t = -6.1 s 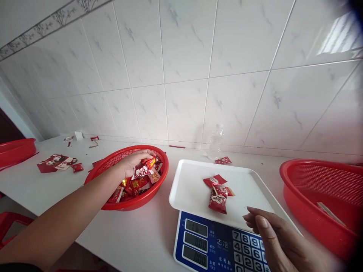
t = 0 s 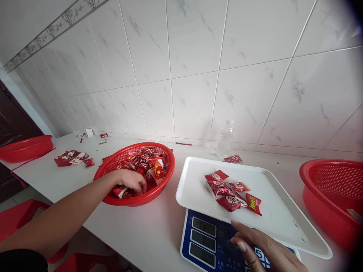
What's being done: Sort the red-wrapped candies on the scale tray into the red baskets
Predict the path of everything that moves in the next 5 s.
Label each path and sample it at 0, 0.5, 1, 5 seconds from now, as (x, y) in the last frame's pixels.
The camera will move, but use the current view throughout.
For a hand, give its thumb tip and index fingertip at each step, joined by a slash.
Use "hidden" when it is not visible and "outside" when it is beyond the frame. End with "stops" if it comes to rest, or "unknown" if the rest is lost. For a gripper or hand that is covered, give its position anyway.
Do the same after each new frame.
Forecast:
small red candy packet: hidden (142, 177) (170, 185) hidden
left hand: (145, 196)/(144, 194) (147, 176)/(148, 174) (173, 183)/(171, 175) (151, 165)/(149, 160)

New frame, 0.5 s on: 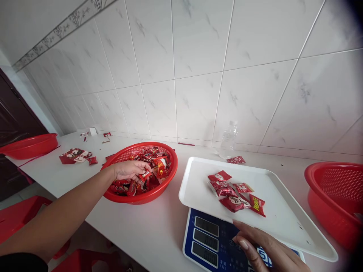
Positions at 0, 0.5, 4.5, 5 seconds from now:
small red candy packet: (145, 175) (174, 183) hidden hidden
long white and red snack bar: hidden hidden (156, 158) (243, 226)
left hand: (150, 175)/(151, 173) (176, 181)/(175, 174) (154, 164)/(152, 159) (227, 225)/(236, 219)

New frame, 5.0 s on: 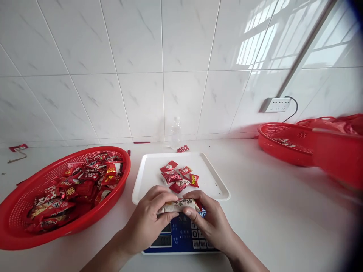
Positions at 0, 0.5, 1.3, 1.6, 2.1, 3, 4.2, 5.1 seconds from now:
long white and red snack bar: (179, 206) (183, 167) (183, 167) (183, 167) (181, 166) (240, 177) stops
red oval plastic basket: (339, 155) (339, 155) (284, 180) stops
left hand: (173, 209)/(178, 201) (142, 186)/(146, 179) (147, 191)/(152, 184) (146, 191)/(151, 185) (144, 189)/(149, 184) (146, 191)/(152, 186) stops
right hand: (186, 204)/(184, 199) (192, 174)/(185, 164) (237, 181)/(231, 176) (241, 184)/(236, 179) (186, 176)/(181, 164) (185, 193)/(180, 162) unknown

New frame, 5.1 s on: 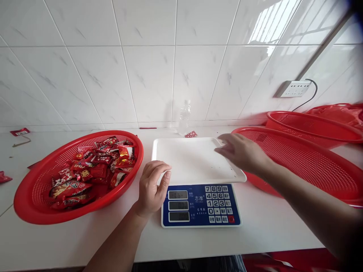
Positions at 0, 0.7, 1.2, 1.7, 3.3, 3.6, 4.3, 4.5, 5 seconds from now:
dark red packet with white label: hidden hidden hidden hidden hidden hidden hidden (86, 148) (182, 147)
dark red packet with white label: hidden hidden hidden hidden hidden hidden hidden (88, 153) (186, 161)
left hand: (168, 172)/(173, 170) (167, 170)/(173, 169) (125, 164)/(133, 166) unknown
right hand: (216, 148)/(217, 140) (201, 159)/(198, 146) (197, 172)/(192, 160) (195, 172)/(190, 161) (196, 172)/(191, 161) (196, 173)/(190, 162) (195, 173)/(190, 162) (195, 173)/(190, 162) (206, 173)/(204, 160)

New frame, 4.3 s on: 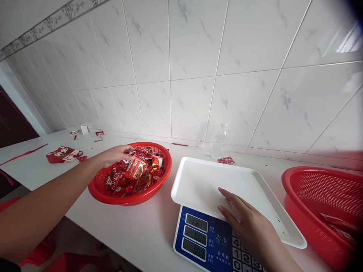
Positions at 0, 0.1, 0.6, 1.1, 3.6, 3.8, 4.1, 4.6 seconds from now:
dark red packet with white label: hidden (133, 152) (203, 170) (208, 182) (215, 180) stops
dark red packet with white label: hidden (133, 156) (205, 186) (240, 195) (230, 192) stops
large red walnut cracker packet: (136, 168) (136, 168) (136, 168) (136, 168) (136, 168) (136, 168) (140, 173) (158, 154)
left hand: (138, 160)/(137, 153) (142, 154)/(139, 148) (220, 182)/(218, 173) (224, 191)/(219, 165) (127, 175)/(126, 172) (132, 172)/(131, 171) (145, 182)/(146, 167) (152, 148)/(164, 149)
right hand: (221, 203)/(217, 190) (221, 203)/(217, 189) (231, 206)/(230, 191) (252, 193)/(255, 179) (231, 202)/(227, 188) stops

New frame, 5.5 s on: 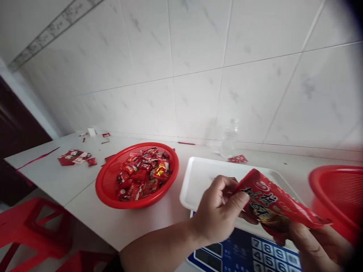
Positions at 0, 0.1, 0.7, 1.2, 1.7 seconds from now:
large red walnut cracker packet: (272, 204) (264, 206) (248, 210) (253, 217) (252, 221)
left hand: (254, 194)/(239, 190) (246, 197)/(236, 199) (230, 194)/(233, 215) (234, 205)/(241, 231) (240, 211)/(256, 223)

